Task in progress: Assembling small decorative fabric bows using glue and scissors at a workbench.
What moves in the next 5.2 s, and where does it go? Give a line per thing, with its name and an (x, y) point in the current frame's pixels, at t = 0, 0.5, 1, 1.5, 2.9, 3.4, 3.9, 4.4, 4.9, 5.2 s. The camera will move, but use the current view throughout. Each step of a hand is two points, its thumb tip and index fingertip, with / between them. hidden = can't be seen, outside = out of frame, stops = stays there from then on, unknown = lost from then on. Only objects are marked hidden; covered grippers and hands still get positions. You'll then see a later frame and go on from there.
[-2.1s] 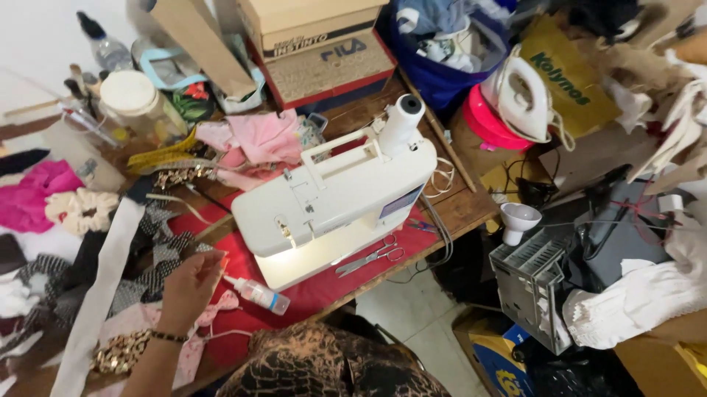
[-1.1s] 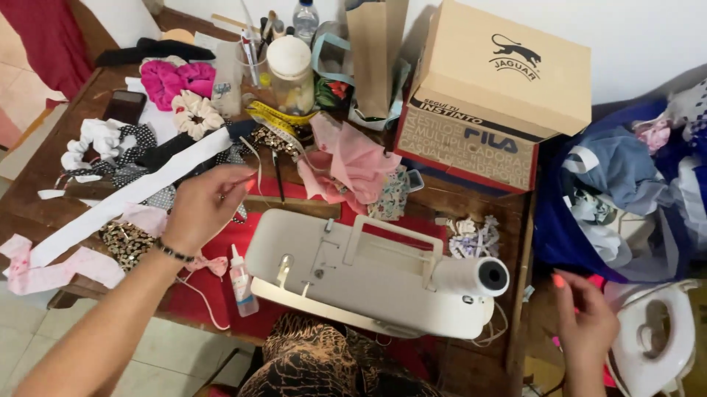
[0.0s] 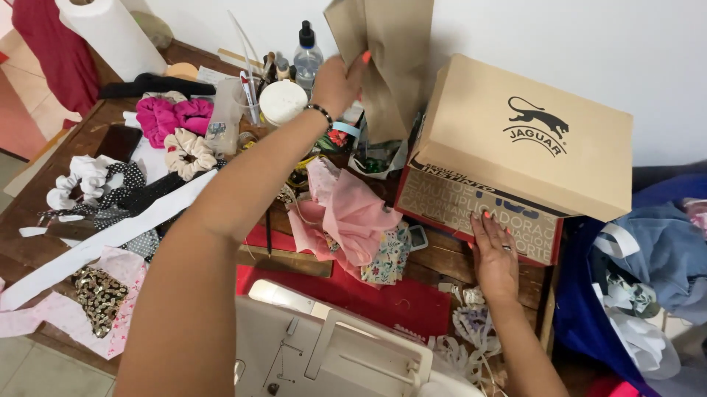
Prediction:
brown paper bag: (387, 61) (375, 41) (367, 43) (360, 42) (385, 70) (365, 92) (367, 98) stops
tan Jaguar shoebox: (527, 135) (527, 135) (527, 135) (527, 135) (527, 135) (527, 135) (527, 135) (541, 110) (541, 109) (550, 111)
red-edged FILA shoebox: (475, 212) (475, 212) (475, 212) (475, 212) (475, 212) (475, 212) (487, 207) (505, 201) (503, 194) (508, 194)
left hand: (369, 53)/(357, 85) (350, 26)/(342, 72) (352, 41)/(345, 91) (344, 41)/(338, 80) (366, 90)/(356, 119) (342, 107)/(329, 116) (334, 192)/(341, 192) (435, 237)/(463, 217) (470, 213)/(454, 199) (457, 210)/(444, 199)
right hand: (475, 244)/(475, 217) (477, 244)/(476, 218) (476, 243)/(473, 217) (476, 242)/(472, 215) (477, 242)/(474, 217) (474, 245)/(474, 215) (493, 243)/(488, 217) (520, 224)/(521, 198) stops

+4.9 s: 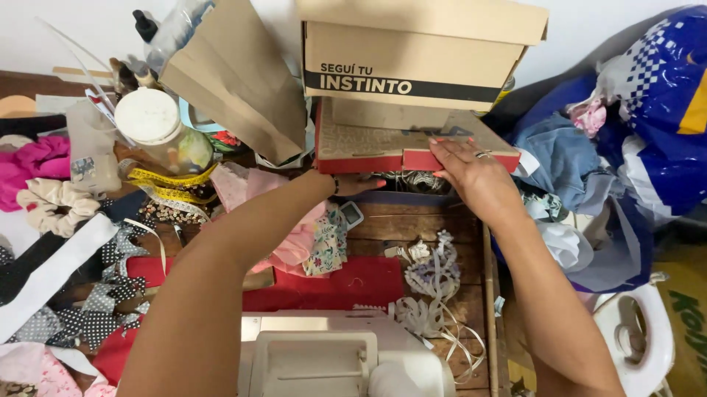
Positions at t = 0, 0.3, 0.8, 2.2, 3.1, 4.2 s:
tan Jaguar shoebox: (418, 53) (425, 54) (425, 50) (423, 53) (417, 61) (399, 83)
red-edged FILA shoebox: (411, 149) (416, 148) (415, 148) (414, 147) (414, 150) (398, 172)
left hand: (388, 176)/(374, 165) (376, 177)/(365, 167) (345, 180)/(346, 169) (326, 205)/(336, 196) (360, 157)/(371, 157) (371, 230)/(381, 215)
right hand: (431, 174)/(430, 146) (434, 173)/(431, 145) (438, 176)/(434, 148) (436, 174)/(431, 146) (439, 172)/(434, 145) (405, 204)/(403, 190)

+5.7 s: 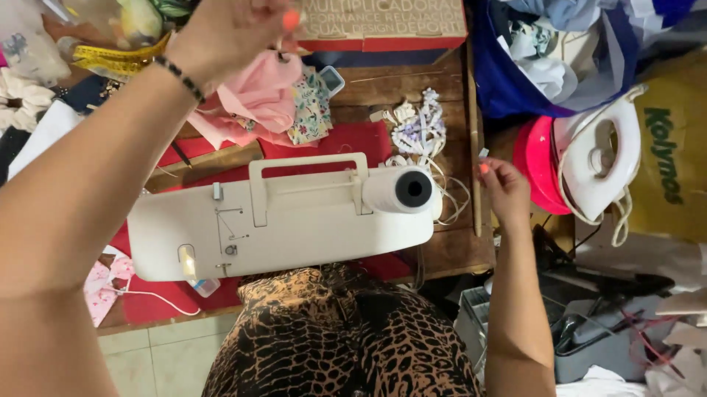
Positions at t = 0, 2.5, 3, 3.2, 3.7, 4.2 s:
metal scissors: hidden (569, 176) (525, 158) (452, 186) (277, 255) (138, 287)
cream and gold ribbon: (289, 33) hidden hidden hidden outside (149, 342)
right hand: (483, 166)/(481, 161) (557, 219)/(537, 213) (594, 163)/(535, 174) (504, 117)/(495, 144) (246, 319)/(253, 311) (123, 336)/(131, 322)

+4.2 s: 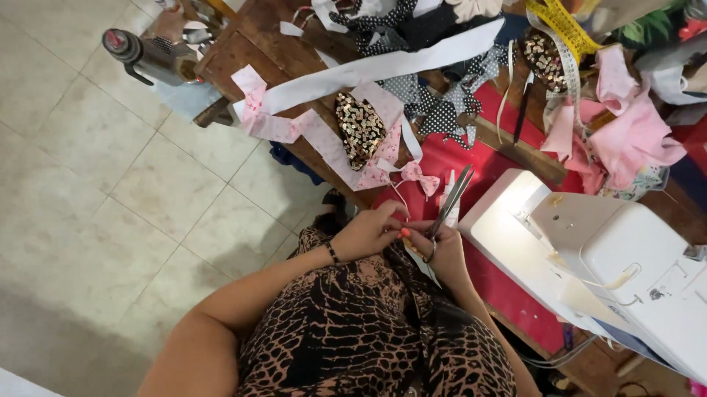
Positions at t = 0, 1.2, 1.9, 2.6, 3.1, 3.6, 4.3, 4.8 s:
metal scissors: (447, 210) (460, 220) (487, 209) (447, 250) (444, 248) (445, 246) (446, 252) (452, 257)
cream and gold ribbon: (415, 251) (406, 189) (424, 219) (436, 214) (439, 218) (441, 217) (433, 221) hidden
left hand: (400, 234)/(408, 211) (413, 181)/(410, 175) (434, 217)/(429, 207) (434, 210)/(438, 207) (434, 214)/(437, 212) (437, 217)/(439, 214) (441, 223)/(444, 205) (439, 233)/(440, 230)
right hand: (402, 230)/(407, 222) (433, 239)/(436, 234) (436, 220)/(440, 212) (435, 276)/(440, 265) (432, 270)/(443, 266) (431, 269)/(444, 266) (437, 277)/(448, 275) (453, 292)/(450, 292)

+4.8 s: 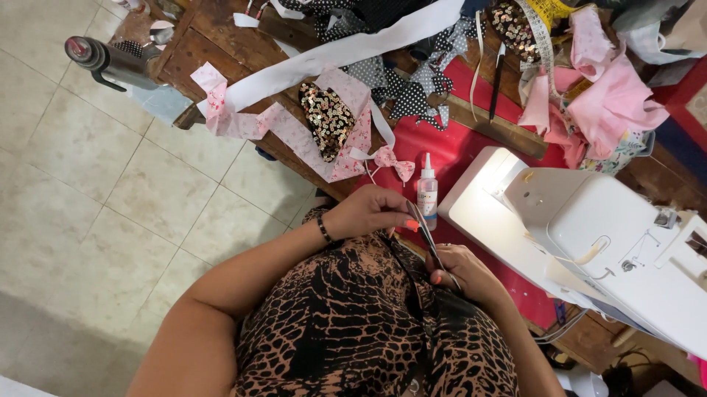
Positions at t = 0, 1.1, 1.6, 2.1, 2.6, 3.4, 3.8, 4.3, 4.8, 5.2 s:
metal scissors: (430, 243) (456, 122) (474, 107) stops
cream and gold ribbon: hidden (441, 64) (459, 70) stops
small clear glue bottle: (426, 194) (426, 194) (426, 194) (431, 174) (443, 159) stops
left hand: (410, 221)/(412, 217) (560, 43)/outside (394, 160)/(408, 149) (395, 160)/(409, 147) (401, 178)/(420, 156) (397, 173)/(406, 158) (392, 164)/(399, 157) (390, 167)/(393, 156) (388, 160)/(384, 155) (391, 160)/(392, 156)
right hand: (430, 278)/(431, 277) (442, 109)/(431, 124) (433, 151)/(453, 129) (414, 193)/(430, 179) (399, 179)/(405, 173) (405, 190)/(409, 184) (402, 209)/(404, 201) (402, 209)/(404, 201) (396, 167)/(398, 160) (402, 163)/(402, 157)

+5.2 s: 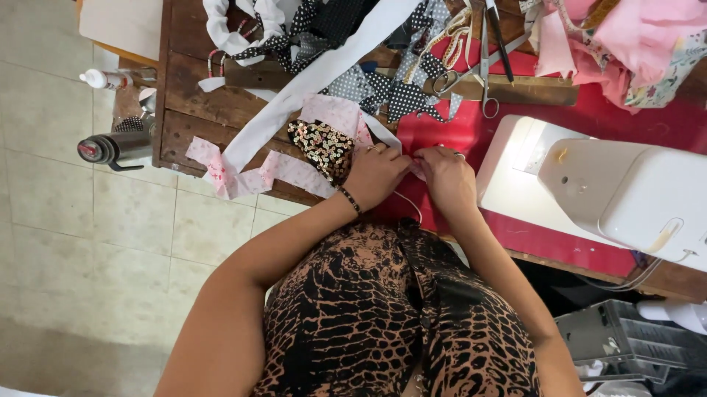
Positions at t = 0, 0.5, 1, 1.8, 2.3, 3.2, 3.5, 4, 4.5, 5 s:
right hand: (420, 163)/(418, 157) (417, 173)/(418, 168) (416, 173)/(416, 169) (416, 174)/(416, 168) (416, 174)/(417, 169) (416, 176)/(417, 170) (417, 174)/(417, 169) (409, 173)/(410, 170) stops

